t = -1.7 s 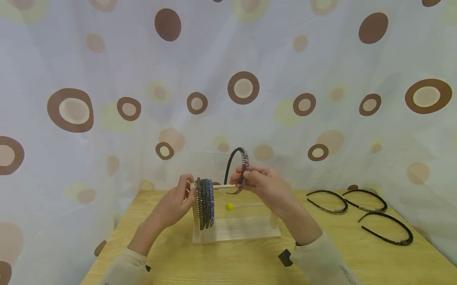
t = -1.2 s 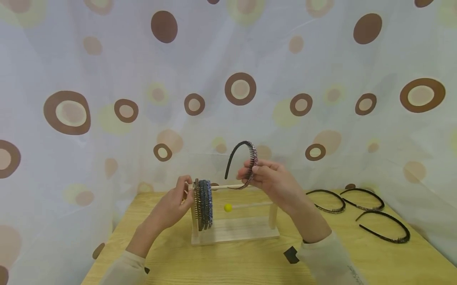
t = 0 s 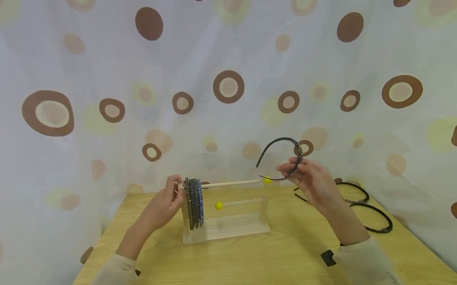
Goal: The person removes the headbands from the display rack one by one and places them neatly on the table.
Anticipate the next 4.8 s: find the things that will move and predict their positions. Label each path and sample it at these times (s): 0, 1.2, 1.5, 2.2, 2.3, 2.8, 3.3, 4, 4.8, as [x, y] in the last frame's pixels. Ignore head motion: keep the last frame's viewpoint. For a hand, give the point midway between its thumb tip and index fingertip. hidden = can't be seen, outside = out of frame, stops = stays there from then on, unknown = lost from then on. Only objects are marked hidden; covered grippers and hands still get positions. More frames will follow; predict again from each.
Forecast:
pink beaded headband: [282, 158] [319, 189] [323, 206] [323, 220] [323, 220] [325, 218] [328, 220] [328, 222] [324, 220]
right hand: [296, 162] [333, 191] [337, 206] [338, 221] [338, 221] [337, 225] [342, 229] [347, 226] [321, 206]

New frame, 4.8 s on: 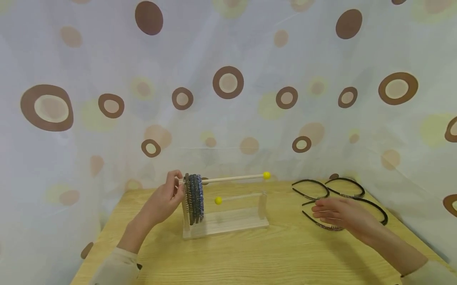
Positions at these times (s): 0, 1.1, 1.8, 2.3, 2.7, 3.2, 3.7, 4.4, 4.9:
blue beaded headband: [201, 197] [201, 197] [201, 197] [201, 197] [202, 197] [210, 187] [223, 169] [245, 154] [273, 141]
right hand: [319, 201] [241, 195] [212, 192] [204, 193] [206, 193] [217, 186] [231, 173] [259, 156] [292, 147]

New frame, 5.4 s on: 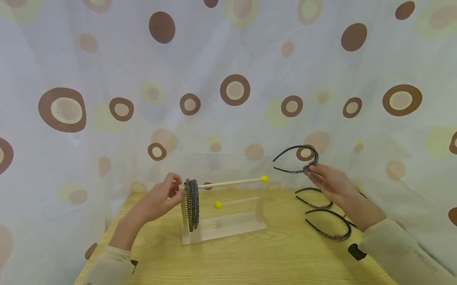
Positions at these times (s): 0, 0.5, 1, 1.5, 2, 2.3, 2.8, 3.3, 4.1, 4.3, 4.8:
blue beaded headband: [298, 159] [289, 184] [280, 191] [279, 196] stops
gray beaded headband: [196, 203] [196, 203] [196, 203] [196, 203] [196, 203] [196, 203] [196, 203] [196, 203] [196, 203] [196, 203] [188, 198]
right hand: [312, 165] [301, 188] [292, 192] [291, 201] [291, 204] [293, 203] [289, 186] [265, 182] [217, 190] [210, 191] [200, 195]

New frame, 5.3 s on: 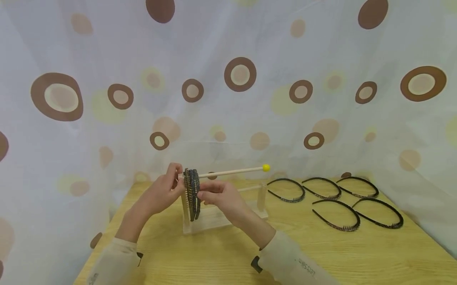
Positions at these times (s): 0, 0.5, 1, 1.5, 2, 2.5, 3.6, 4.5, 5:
gray beaded headband: [197, 193] [202, 186] [211, 168] [223, 159] [252, 154] [306, 155] [301, 214] [297, 223] [299, 227]
wooden display rack with yellow knobs: [225, 200] [225, 200] [225, 200] [225, 200] [225, 201] [222, 199] [215, 199] stops
left hand: [189, 177] [189, 177] [189, 177] [189, 179] [189, 178] [187, 179] [180, 177] stops
right hand: [204, 189] [210, 186] [220, 176] [232, 169] [261, 164] [309, 169] [309, 212] [313, 224] [324, 221]

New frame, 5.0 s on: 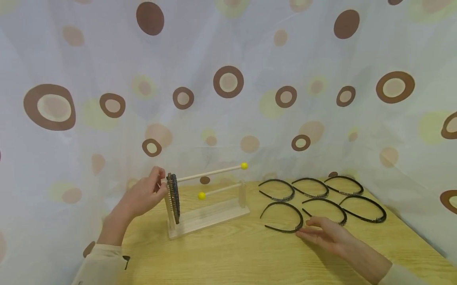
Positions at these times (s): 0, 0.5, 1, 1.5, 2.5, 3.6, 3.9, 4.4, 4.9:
dark teal beaded headband: [176, 197] [176, 197] [176, 197] [176, 197] [181, 191] [215, 164] [227, 154] [251, 141] [253, 161]
wooden display rack with yellow knobs: [208, 201] [208, 201] [208, 201] [208, 201] [208, 201] [207, 201] [202, 202] [197, 203] [186, 202]
left hand: [173, 182] [173, 182] [173, 182] [173, 181] [173, 180] [171, 181] [166, 180] [160, 181] [149, 179]
right hand: [313, 218] [296, 209] [260, 191] [215, 189] [183, 192] [218, 163] [234, 152] [264, 145] [265, 171]

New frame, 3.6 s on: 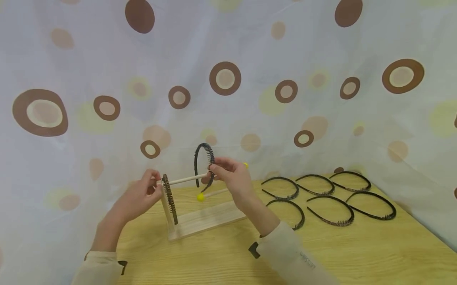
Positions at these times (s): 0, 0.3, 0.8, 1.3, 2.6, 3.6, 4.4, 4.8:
dark teal beaded headband: [206, 166] [219, 156] [246, 141] [252, 161] [245, 191] stops
wooden display rack with yellow knobs: [207, 203] [202, 204] [197, 205] [185, 204] stops
left hand: [169, 183] [164, 182] [157, 184] [146, 182] stops
right hand: [217, 163] [233, 151] [264, 143] [267, 169] [254, 197] [253, 178] [210, 172] [168, 190]

